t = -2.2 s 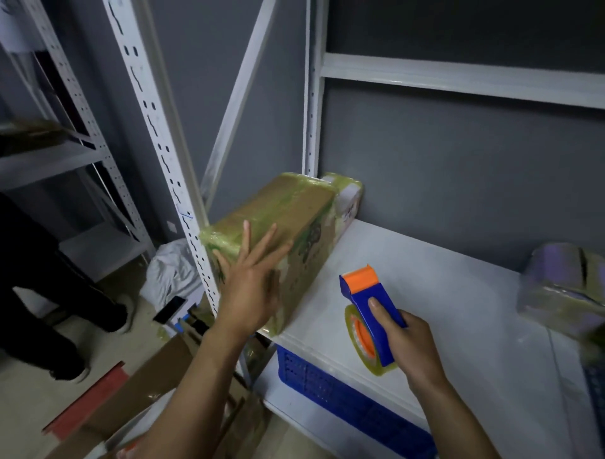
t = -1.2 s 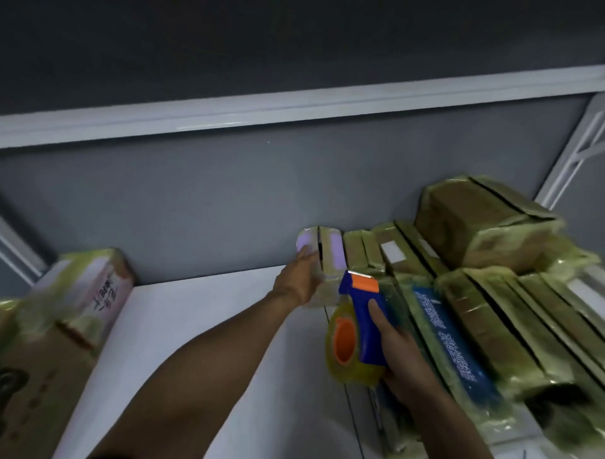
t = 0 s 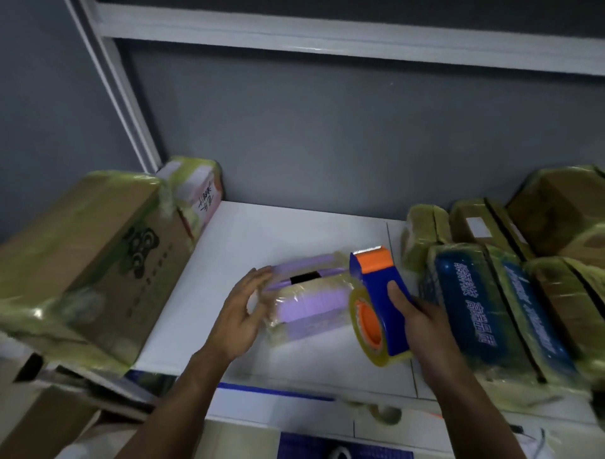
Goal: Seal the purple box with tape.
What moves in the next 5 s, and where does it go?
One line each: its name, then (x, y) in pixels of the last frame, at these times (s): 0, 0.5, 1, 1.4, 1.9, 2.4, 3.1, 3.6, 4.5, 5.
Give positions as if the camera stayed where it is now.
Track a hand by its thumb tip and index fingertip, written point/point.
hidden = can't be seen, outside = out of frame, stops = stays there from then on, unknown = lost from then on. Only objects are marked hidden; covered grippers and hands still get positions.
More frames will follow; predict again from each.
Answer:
blue and orange tape dispenser: (378, 303) (347, 280) (325, 282) (317, 284) (326, 293) (317, 293) (307, 292) (307, 299) stops
small purple box: (310, 297) (319, 323) (318, 328) (313, 329) (313, 329) (313, 329) (313, 329) (313, 329) (316, 330) (309, 328)
left hand: (274, 293)/(278, 275) (293, 342)/(281, 292) (286, 327)/(272, 287) (246, 261)/(260, 266) (276, 282)/(284, 284) (264, 282)/(269, 285) (218, 303)/(220, 306) (236, 314)/(237, 322) (266, 331)/(274, 315) (278, 345)/(261, 282)
right hand: (392, 285)/(379, 298) (357, 264)/(365, 300) (318, 251)/(351, 285) (304, 262)/(343, 286) (320, 277)/(348, 298) (310, 280)/(338, 296) (279, 283)/(333, 279) (271, 302)/(316, 276) (268, 280)/(319, 281) (294, 285)/(315, 272)

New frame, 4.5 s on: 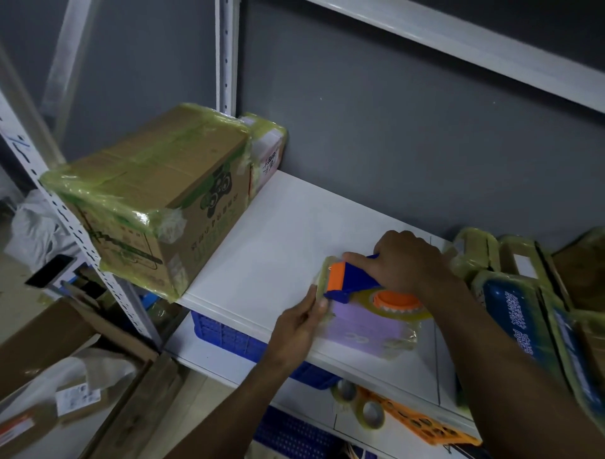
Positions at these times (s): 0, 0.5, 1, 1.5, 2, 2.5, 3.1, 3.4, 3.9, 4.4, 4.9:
blue and orange tape dispenser: (371, 285) (380, 282) (385, 280) (383, 281) (370, 279) (344, 269) (354, 275) (361, 280) (364, 283) (393, 313) (401, 332)
small purple box: (367, 314) (361, 311) (362, 311) (330, 304) (323, 299) (300, 283) (303, 282) (306, 281) (307, 280) (313, 286) (314, 283)
left hand: (328, 300)/(329, 290) (336, 317)/(327, 255) (335, 314)/(342, 257) (296, 314)/(309, 255) (316, 328)/(310, 265) (286, 290)/(299, 239) (301, 300)/(296, 246) (300, 301)/(296, 245) (318, 312)/(310, 245) (312, 314)/(312, 243) (337, 270)/(322, 239)
right hand: (344, 254)/(387, 269) (381, 264)/(390, 259) (389, 262)/(389, 274) (385, 261)/(391, 284) (366, 255)/(372, 275) (345, 241)/(344, 264) (356, 246)/(359, 271) (356, 256)/(367, 282) (365, 259)/(365, 283) (393, 290)/(394, 316) (400, 314)/(405, 345)

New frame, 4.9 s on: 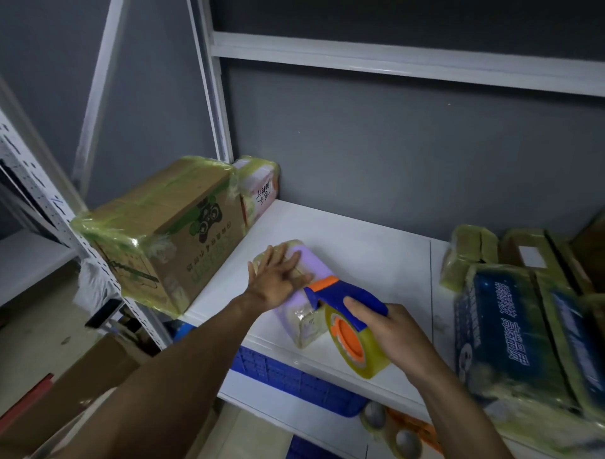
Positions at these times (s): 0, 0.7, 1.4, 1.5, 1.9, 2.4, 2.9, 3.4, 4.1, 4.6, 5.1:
blue and orange tape dispenser: (350, 318) (364, 342) (359, 344) (360, 343) (352, 341) (355, 355) (357, 374) (361, 384) (346, 397) (353, 408) (347, 397)
small purple box: (296, 291) (304, 293) (304, 289) (304, 287) (307, 281) (308, 281) (309, 284) (311, 288) (311, 303) stops
left hand: (311, 275)/(301, 250) (328, 291)/(302, 249) (327, 287)/(301, 247) (326, 286)/(302, 247) (337, 285)/(314, 245) (337, 287)/(315, 246) (339, 293)/(322, 260) (341, 309)/(322, 270) (334, 335)/(324, 286) (330, 331)/(324, 286) (334, 334)/(324, 286)
right hand: (345, 300)/(358, 331) (367, 329)/(362, 346) (363, 339)/(357, 350) (364, 335)/(356, 349) (345, 322)/(363, 357) (350, 337)/(355, 362) (351, 352)/(366, 389) (356, 361)/(369, 400) (338, 373)/(356, 412) (353, 383)/(359, 422) (340, 363)/(354, 400)

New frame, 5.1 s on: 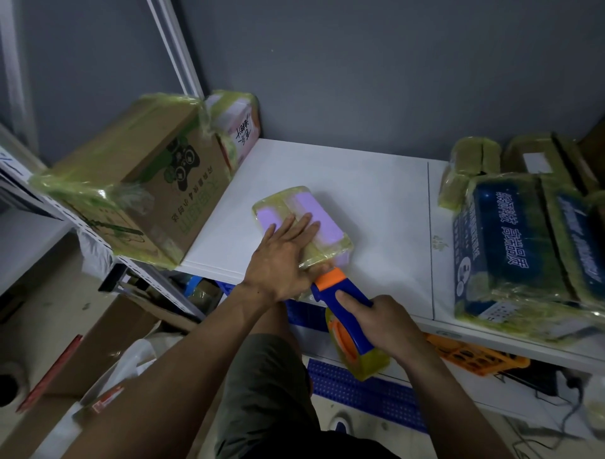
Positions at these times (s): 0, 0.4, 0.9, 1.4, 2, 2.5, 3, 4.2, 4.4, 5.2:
blue and orange tape dispenser: (348, 319) (346, 312) (353, 308) (353, 296) (361, 254) (358, 254) (351, 272) (343, 259) (332, 244) (320, 229)
small purple box: (302, 237) (301, 235) (299, 235) (293, 231) (288, 216) (302, 212) stops
left hand: (331, 263)/(316, 219) (329, 260)/(316, 219) (329, 255)/(312, 218) (329, 246)/(307, 213) (301, 247)/(294, 201) (308, 242)/(305, 201) (306, 242)/(314, 246) (258, 242)/(258, 243) (247, 242)/(249, 237) (257, 243)/(256, 238)
right hand: (338, 290)/(355, 321) (333, 288)/(360, 313) (335, 282)/(361, 305) (333, 279)/(364, 298) (353, 240)/(372, 269) (355, 248)/(373, 267) (353, 270)/(358, 277) (329, 258)/(366, 264) (315, 247)/(353, 244) (298, 238)/(332, 209)

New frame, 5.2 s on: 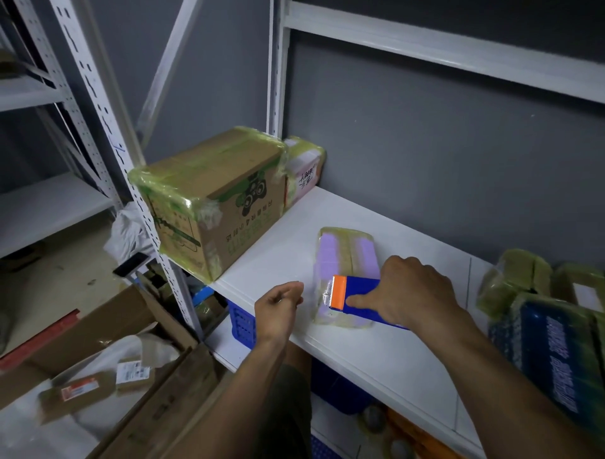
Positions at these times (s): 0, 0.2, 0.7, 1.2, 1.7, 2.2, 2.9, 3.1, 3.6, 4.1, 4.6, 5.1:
blue and orange tape dispenser: (372, 299) (369, 298) (371, 300) (373, 304) (376, 309) (400, 308) (402, 309) (403, 310) (413, 317) (418, 327) (420, 329) (414, 342)
left hand: (297, 287)/(300, 283) (306, 286)/(311, 287) (319, 287)/(333, 289) (321, 298)/(328, 276) (327, 299)/(329, 279) (327, 298)/(338, 276) (341, 294)/(349, 278) (335, 289)/(344, 274) (347, 302)/(358, 285) (334, 291)/(341, 282) (356, 300)/(360, 288) (341, 307)/(345, 290)
right hand: (346, 301)/(388, 284) (344, 299)/(383, 279) (348, 303)/(383, 278) (353, 304)/(387, 289) (358, 311)/(388, 295) (380, 309)/(416, 297) (380, 308)/(413, 302) (382, 308)/(413, 306) (389, 315)/(420, 313) (395, 325)/(426, 322) (398, 326)/(425, 327) (393, 338)/(423, 343)

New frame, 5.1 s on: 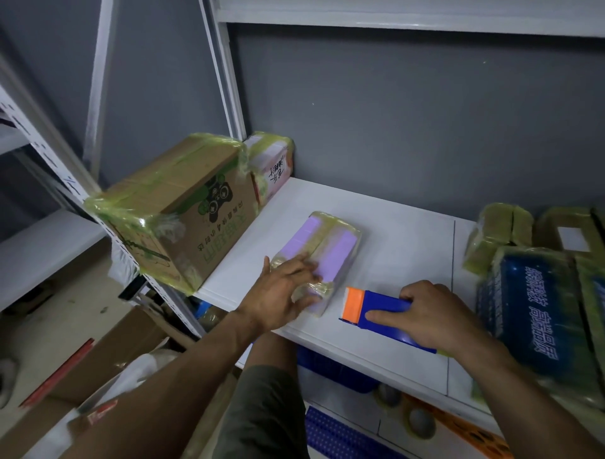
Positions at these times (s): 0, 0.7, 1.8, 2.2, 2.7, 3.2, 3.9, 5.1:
blue and orange tape dispenser: (389, 317) (381, 319) (358, 314) (359, 302) (385, 281) (384, 264) (389, 282) (384, 288)
small purple box: (317, 259) (317, 255) (310, 252) (308, 250) (309, 247) (305, 252) (331, 242) (338, 243)
left hand: (315, 295)/(319, 277) (323, 295)/(316, 275) (326, 293)/(313, 280) (327, 290)/(312, 268) (325, 277)/(313, 238) (294, 249)/(296, 218) (330, 267)/(335, 243) (321, 262)/(328, 242)
right hand: (366, 317)/(399, 316) (365, 318)/(397, 325) (338, 301)/(375, 315) (342, 295)/(376, 301) (376, 269)/(403, 295) (376, 253)/(397, 278) (385, 265)/(396, 290) (378, 276)/(400, 298)

